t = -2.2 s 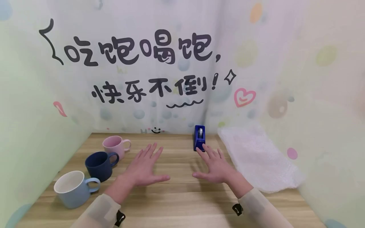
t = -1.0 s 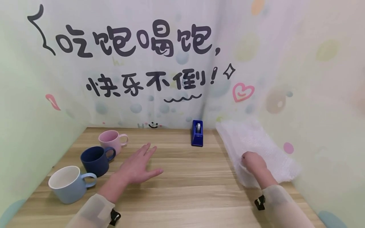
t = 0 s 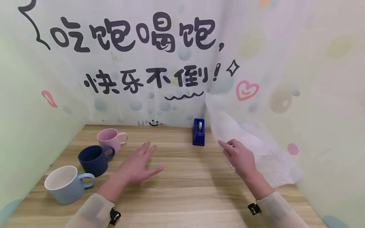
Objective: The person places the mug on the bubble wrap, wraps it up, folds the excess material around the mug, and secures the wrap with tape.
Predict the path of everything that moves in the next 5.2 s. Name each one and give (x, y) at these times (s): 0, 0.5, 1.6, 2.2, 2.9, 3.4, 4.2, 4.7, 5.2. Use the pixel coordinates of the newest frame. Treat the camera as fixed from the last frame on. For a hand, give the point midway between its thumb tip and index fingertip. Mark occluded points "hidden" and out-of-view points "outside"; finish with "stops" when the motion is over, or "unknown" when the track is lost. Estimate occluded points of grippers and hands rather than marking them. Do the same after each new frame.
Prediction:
clear bubble wrap sheet: (235, 134) (187, 146) (175, 173) (176, 173) (176, 172) (176, 172) hidden hidden hidden
light blue mug: (64, 185) (64, 185) (64, 185) (64, 185) (64, 185) (64, 185) (66, 186) (63, 182) (91, 154)
left hand: (158, 156) (146, 134) (153, 170) (154, 171) (132, 154) (67, 163) (65, 181) (63, 176) (92, 153)
right hand: (221, 145) (201, 171) stops

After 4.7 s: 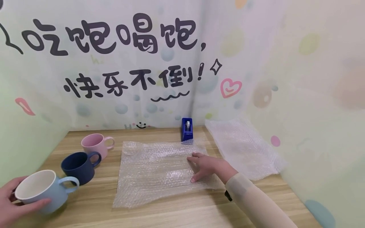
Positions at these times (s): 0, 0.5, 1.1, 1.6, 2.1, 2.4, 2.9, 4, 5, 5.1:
light blue mug: (42, 192) (71, 161) (158, 149) (171, 151) (173, 153) stops
left hand: (44, 186) (74, 160) (159, 148) (172, 148) (172, 152) (172, 155) (171, 155) (171, 155) (168, 156) (163, 154)

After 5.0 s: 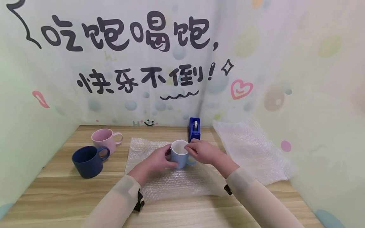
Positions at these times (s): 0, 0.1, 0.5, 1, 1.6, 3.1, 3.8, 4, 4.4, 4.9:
clear bubble wrap sheet: (173, 175) (173, 175) (171, 173) (171, 174) (175, 176) (180, 178) (183, 179) (183, 179) (183, 178) (182, 169)
left hand: (175, 155) (170, 153) (137, 136) (138, 147) (169, 144) (175, 156) stops
right hand: (185, 149) (185, 149) (186, 149) (186, 150) (185, 150) (184, 150) (184, 149) (183, 149) (183, 150) (178, 200)

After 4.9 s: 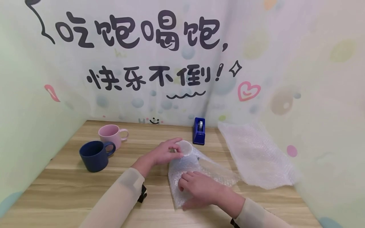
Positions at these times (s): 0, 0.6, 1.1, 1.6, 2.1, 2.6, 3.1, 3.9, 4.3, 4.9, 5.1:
clear bubble wrap sheet: (186, 168) (179, 161) (181, 161) (182, 160) (182, 160) (183, 161) (183, 161) (184, 163) (180, 163) (179, 162) (180, 158)
left hand: (180, 156) (180, 154) (180, 155) (180, 144) (181, 150) (181, 153) (182, 158) (173, 149) (175, 147) (179, 150) (179, 151)
right hand: (183, 199) (181, 168) (180, 148) (188, 156) (186, 157) (185, 157) (186, 154) (190, 152) (183, 156) (180, 180) (181, 169)

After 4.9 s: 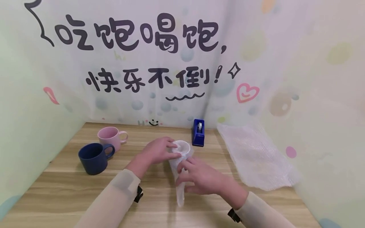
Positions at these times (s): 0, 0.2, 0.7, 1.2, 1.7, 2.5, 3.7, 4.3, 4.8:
right hand: (179, 182) (181, 171) (183, 154) (185, 149) (184, 146) (183, 154) (184, 154) (183, 153) (200, 133)

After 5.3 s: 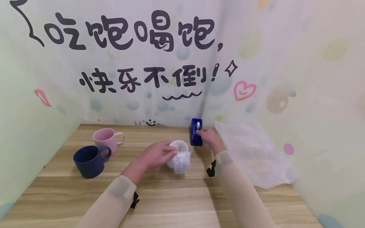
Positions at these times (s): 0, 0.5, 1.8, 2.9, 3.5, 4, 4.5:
strip of clear tape: hidden hidden (199, 132) (200, 133) (200, 143) (199, 143) (199, 147)
right hand: (198, 134) (199, 133) (198, 135) (202, 141) (199, 156) (198, 165) (201, 159)

